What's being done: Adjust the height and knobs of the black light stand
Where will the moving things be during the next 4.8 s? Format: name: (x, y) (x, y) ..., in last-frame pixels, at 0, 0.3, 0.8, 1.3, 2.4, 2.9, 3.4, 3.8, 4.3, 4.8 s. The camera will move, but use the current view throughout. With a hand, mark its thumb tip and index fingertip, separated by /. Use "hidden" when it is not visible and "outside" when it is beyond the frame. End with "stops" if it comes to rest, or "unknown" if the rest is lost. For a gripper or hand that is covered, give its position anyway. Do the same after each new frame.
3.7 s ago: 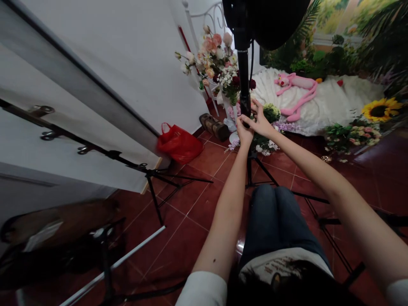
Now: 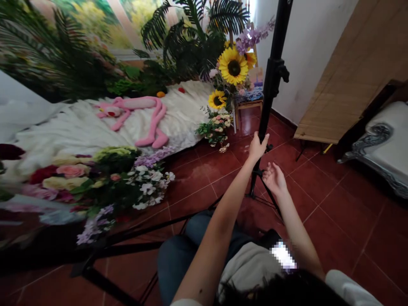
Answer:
black light stand with rectangular lamp head: (265, 119) (265, 117) (264, 119) (264, 117) (265, 124) stops
right hand: (272, 163)/(269, 164) (270, 148)/(271, 150) (269, 143)/(273, 148) (267, 149)/(268, 150) (250, 115)/(255, 112) (249, 133)/(254, 129) (268, 139)/(271, 144) (270, 146)/(268, 150) (266, 148)/(271, 149) (268, 141)/(270, 156)

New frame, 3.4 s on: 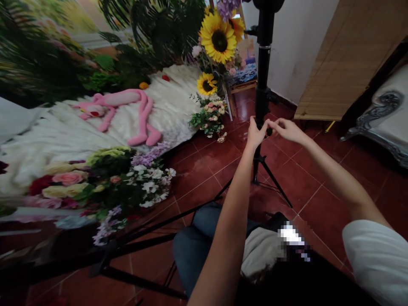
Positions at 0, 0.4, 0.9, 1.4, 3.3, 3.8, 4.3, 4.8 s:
black light stand with round lamp head: (57, 264) (57, 264) (57, 264) (57, 264) outside outside outside outside
black light stand with rectangular lamp head: (261, 109) (260, 108) (261, 108) (261, 107) (244, 171) stops
left hand: (268, 120)/(261, 116) (267, 118)/(261, 118) (268, 118)/(261, 120) (267, 119)/(261, 120) outside outside outside outside
right hand: (267, 122)/(270, 128) (270, 129)/(268, 134) (266, 132)/(271, 134) (267, 125)/(270, 141) outside/(14, 276) unknown

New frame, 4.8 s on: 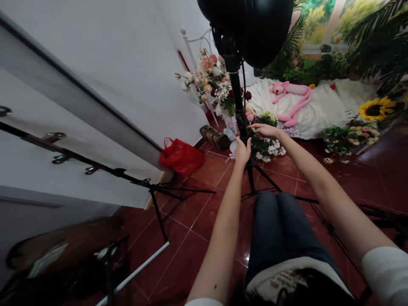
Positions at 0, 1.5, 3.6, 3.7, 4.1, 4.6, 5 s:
black light stand with round lamp head: (241, 122) (236, 115) (237, 117) (237, 116) (234, 117) (234, 120) (234, 121)

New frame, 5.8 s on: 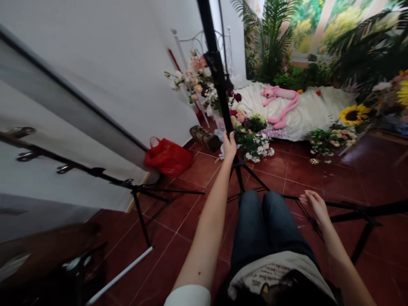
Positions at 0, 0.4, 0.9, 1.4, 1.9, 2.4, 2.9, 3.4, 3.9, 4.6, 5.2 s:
black light stand with round lamp head: (226, 115) (397, 167) stops
black light stand with rectangular lamp head: (386, 212) (386, 212) (386, 212) outside outside outside outside outside outside outside outside
left hand: (232, 131)/(230, 131) (261, 162)/(255, 158) outside outside outside outside outside outside outside unknown
right hand: (305, 193)/(306, 193) (369, 212)/(367, 214) outside outside outside outside outside outside outside outside outside

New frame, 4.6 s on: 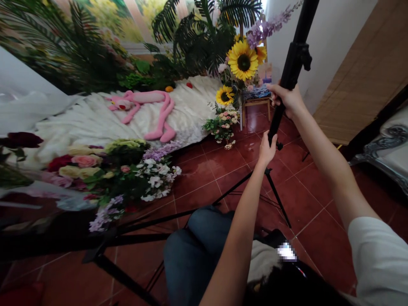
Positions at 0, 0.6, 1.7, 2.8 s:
right hand: (266, 80)/(273, 91) (279, 123)/(283, 124) (285, 139)/(281, 155) (280, 138)/(280, 155)

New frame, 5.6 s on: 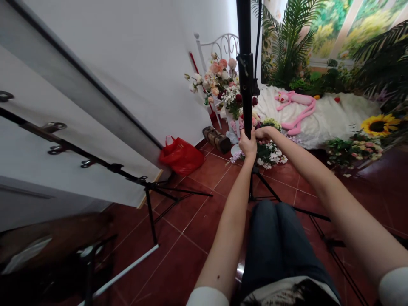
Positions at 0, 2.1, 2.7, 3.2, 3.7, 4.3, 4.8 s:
black light stand with round lamp head: (247, 112) (248, 121) (248, 125) stops
left hand: (253, 127)/(249, 131) (256, 136)/(249, 134) stops
right hand: (246, 136)/(253, 141) (234, 87)/(239, 70) (236, 124)/(240, 114) (239, 132)/(243, 118) (256, 134)/(252, 137) (254, 134)/(260, 142) (253, 133)/(255, 138)

